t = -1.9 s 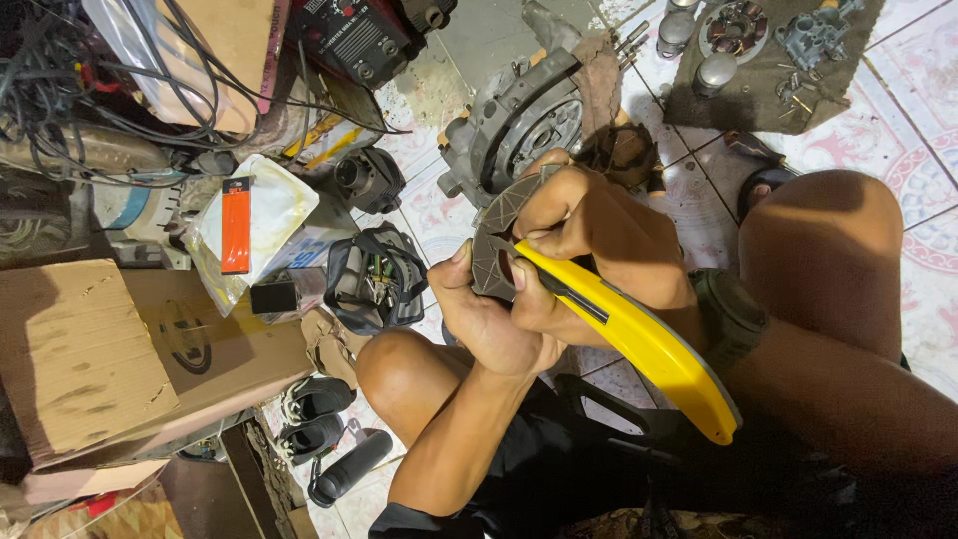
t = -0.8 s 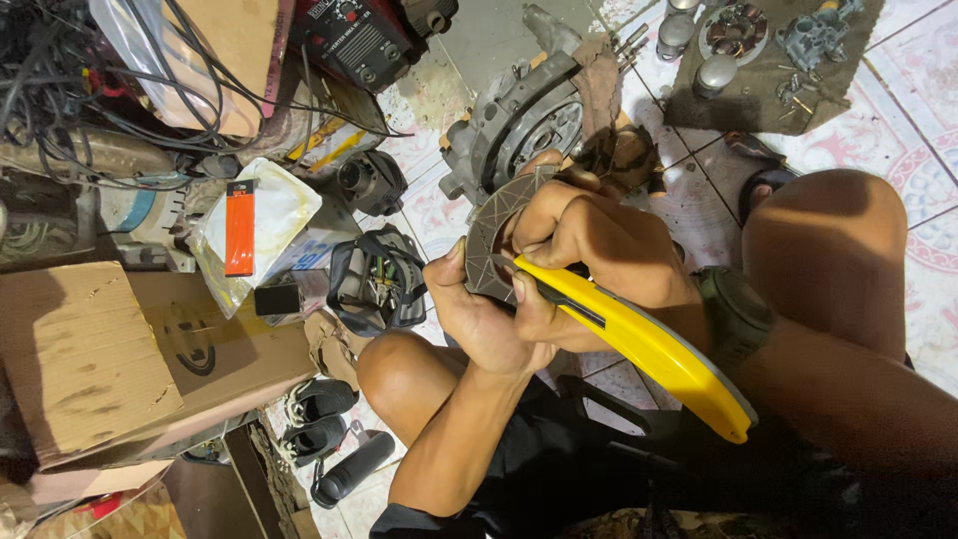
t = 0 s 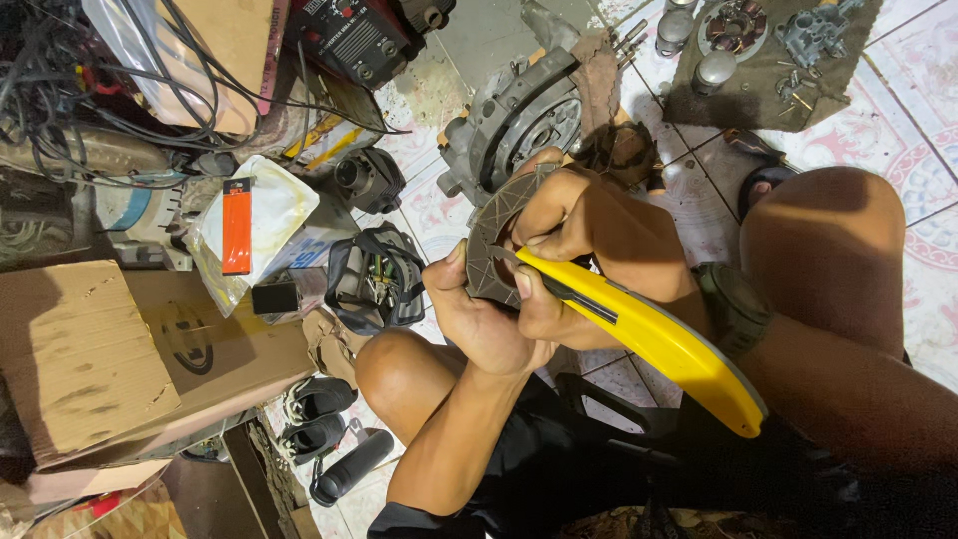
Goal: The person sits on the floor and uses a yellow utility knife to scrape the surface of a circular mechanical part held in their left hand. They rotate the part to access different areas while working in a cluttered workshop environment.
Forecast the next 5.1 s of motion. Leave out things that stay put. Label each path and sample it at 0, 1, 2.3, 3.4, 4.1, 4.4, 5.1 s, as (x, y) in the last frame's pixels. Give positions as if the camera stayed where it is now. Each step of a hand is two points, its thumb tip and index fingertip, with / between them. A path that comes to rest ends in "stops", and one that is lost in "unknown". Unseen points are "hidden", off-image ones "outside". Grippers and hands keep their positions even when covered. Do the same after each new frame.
yellow utility knife: (651, 331) (648, 340) (629, 350) (607, 364) (608, 375) (608, 373) (597, 376)
left hand: (452, 254)/(503, 225) (446, 248)/(505, 211) (451, 267)/(518, 224) (448, 268)/(526, 178) (445, 275)/(513, 245) (456, 277)/(522, 229) (452, 273)/(511, 238)
right hand: (510, 290)/(545, 263) (496, 286)/(531, 271) (522, 295)/(515, 251) (512, 315)/(533, 283) (514, 312)/(525, 287) (507, 319)/(532, 285) (522, 308)/(539, 301)

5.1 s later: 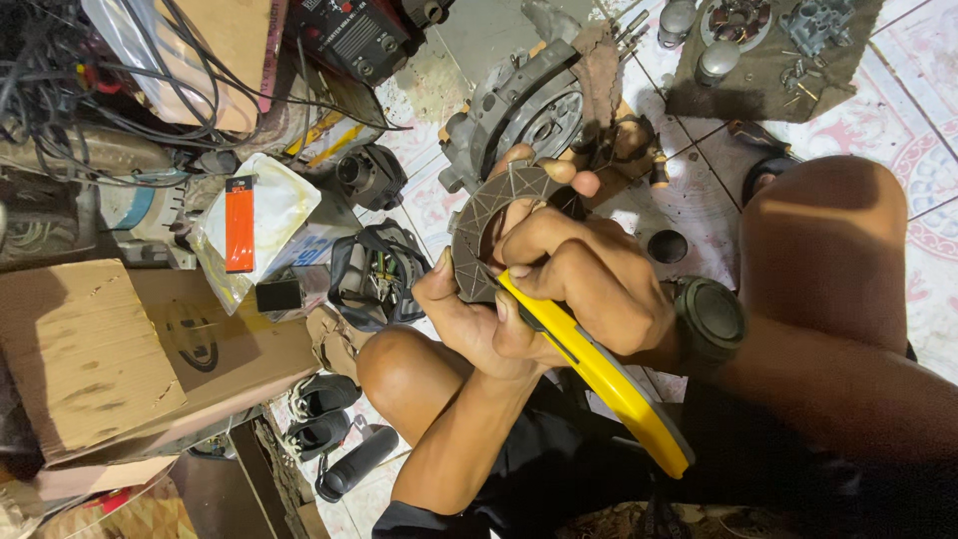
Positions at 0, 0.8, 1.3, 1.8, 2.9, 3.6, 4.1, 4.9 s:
yellow utility knife: (597, 368) (593, 373) (598, 377) (600, 374) (617, 360) (762, 319) (756, 323) (720, 380)
grooved ring-shaped clutch plate: (473, 232) (476, 232) (473, 236) (475, 235) (493, 237) (494, 327) (472, 354) (506, 343)
left hand: (451, 267)/(510, 231) (451, 261)/(535, 184) (444, 274)/(524, 169) (511, 298)/(499, 263) (522, 290)/(483, 254) (464, 327)/(557, 386) (444, 346)/(546, 404) (483, 337)/(559, 390)
right hand: (521, 301)/(538, 294) (524, 289)/(544, 293) (532, 303)/(539, 301) (531, 300)/(534, 301) (541, 283)/(537, 279) (571, 329)/(592, 302) (591, 305)/(601, 281) (603, 364)/(597, 333)

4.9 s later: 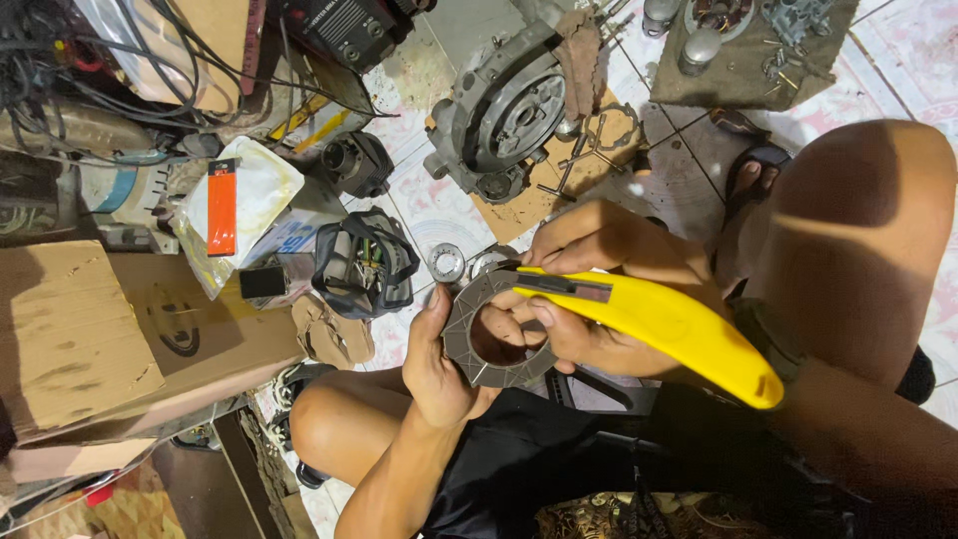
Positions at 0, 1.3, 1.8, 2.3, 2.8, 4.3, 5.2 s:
yellow utility knife: (656, 319) (629, 357) (634, 351) (631, 356) (632, 362) (646, 368) (651, 363)
left hand: (444, 302)/(516, 351) (444, 298)/(500, 271) (442, 300)/(509, 347) (448, 293)/(514, 340) (449, 298)/(492, 301) (455, 298)/(487, 311) (454, 293)/(515, 349)
right hand: (543, 307)/(541, 280) (525, 342)/(536, 300) (530, 325)/(557, 291) (531, 340)/(548, 303) (531, 340)/(547, 307) (537, 357)/(552, 312) (539, 341)/(558, 304)

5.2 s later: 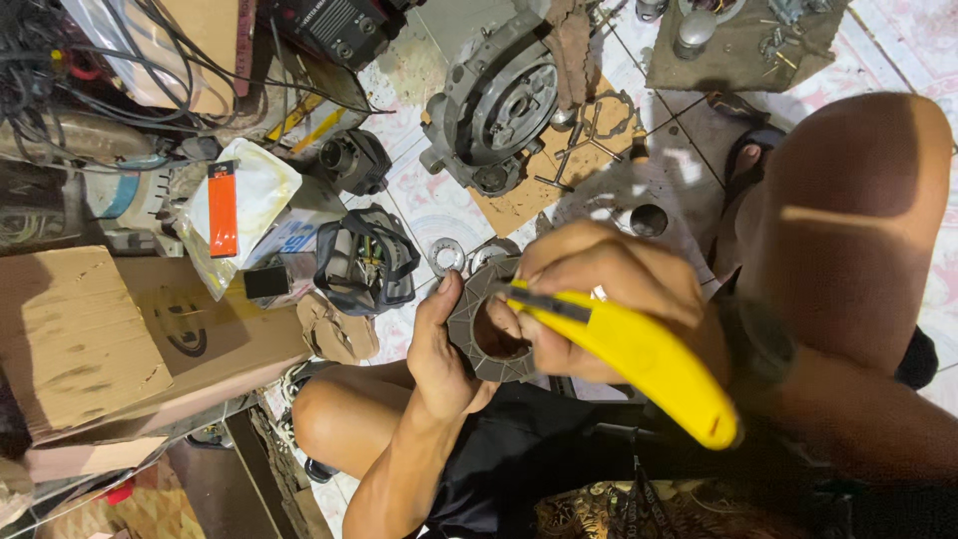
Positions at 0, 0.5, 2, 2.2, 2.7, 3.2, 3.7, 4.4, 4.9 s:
yellow utility knife: (633, 349) (628, 361) (638, 369) (638, 374) (632, 378) (631, 384) (635, 378) (797, 249) (747, 288)
grooved ring-shaped clutch plate: (465, 307) (467, 308) (470, 313) (473, 312) (473, 310) (474, 313) (473, 309) (481, 321) (480, 311)
left hand: (448, 285)/(509, 339) (459, 285)/(498, 277) (458, 289)/(522, 356) (460, 289)/(520, 351) (466, 284)/(510, 274) (468, 287)/(511, 278) (464, 285)/(504, 284) (470, 297)/(588, 287) (468, 288)/(538, 366)
right hand: (523, 329)/(540, 292) (524, 330)/(540, 300) (537, 347)/(552, 305) (541, 342)/(556, 306) (521, 344)/(551, 312) (525, 347)/(543, 320) (535, 346)/(556, 310) (635, 219)/(675, 190) (612, 265)/(623, 241)

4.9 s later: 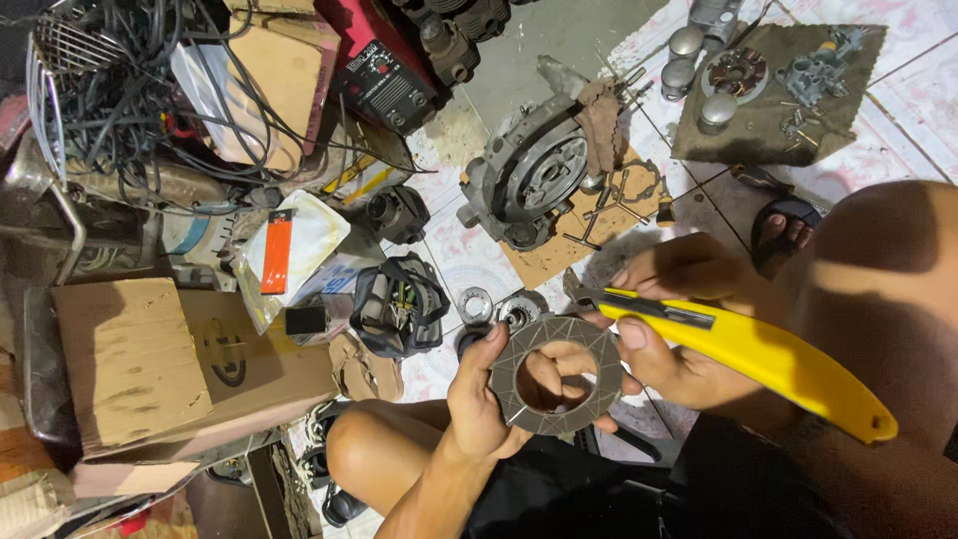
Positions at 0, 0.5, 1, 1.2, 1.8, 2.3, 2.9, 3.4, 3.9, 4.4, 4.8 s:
yellow utility knife: (748, 349) (652, 292) (636, 300) (638, 300) (640, 305) (682, 353) (661, 362) stops
grooved ring-shaped clutch plate: (510, 356) (516, 309) (522, 298) (529, 293) (531, 296) (534, 303) stops
left hand: (500, 336)/(561, 410) (491, 299)/(567, 277) (470, 289)/(551, 266) (535, 311)/(552, 268) (501, 294)/(558, 274) (554, 329)/(584, 300) (553, 329)/(572, 311) stops
right hand: (629, 321)/(639, 302) (607, 277)/(607, 239) (581, 306)/(582, 253) (579, 305)/(582, 249) (581, 308)/(586, 257) (620, 335)/(605, 284) (593, 351)/(596, 313) stops

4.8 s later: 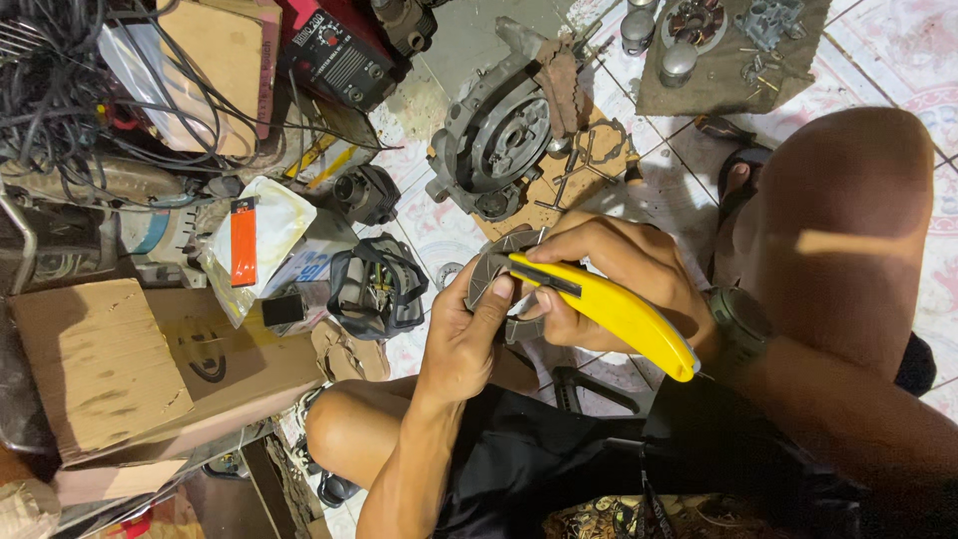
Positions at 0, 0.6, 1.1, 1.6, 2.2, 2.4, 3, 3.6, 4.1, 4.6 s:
left hand: (508, 285)/(528, 268) (507, 287)/(528, 261) (508, 284)/(526, 258) (517, 291)/(523, 247) (516, 293)/(525, 256) (515, 293)/(527, 259) (516, 293)/(525, 251) (517, 292)/(527, 266) (517, 292)/(527, 258) (516, 292)/(524, 258)
right hand: (542, 297)/(544, 264) (538, 308)/(538, 269) (541, 304)/(537, 268) (542, 306)/(536, 265) (543, 317)/(531, 274) (542, 316)/(532, 272) (542, 321)/(533, 279) (542, 312)/(535, 273) (541, 322)/(531, 276) (541, 313)/(533, 271)

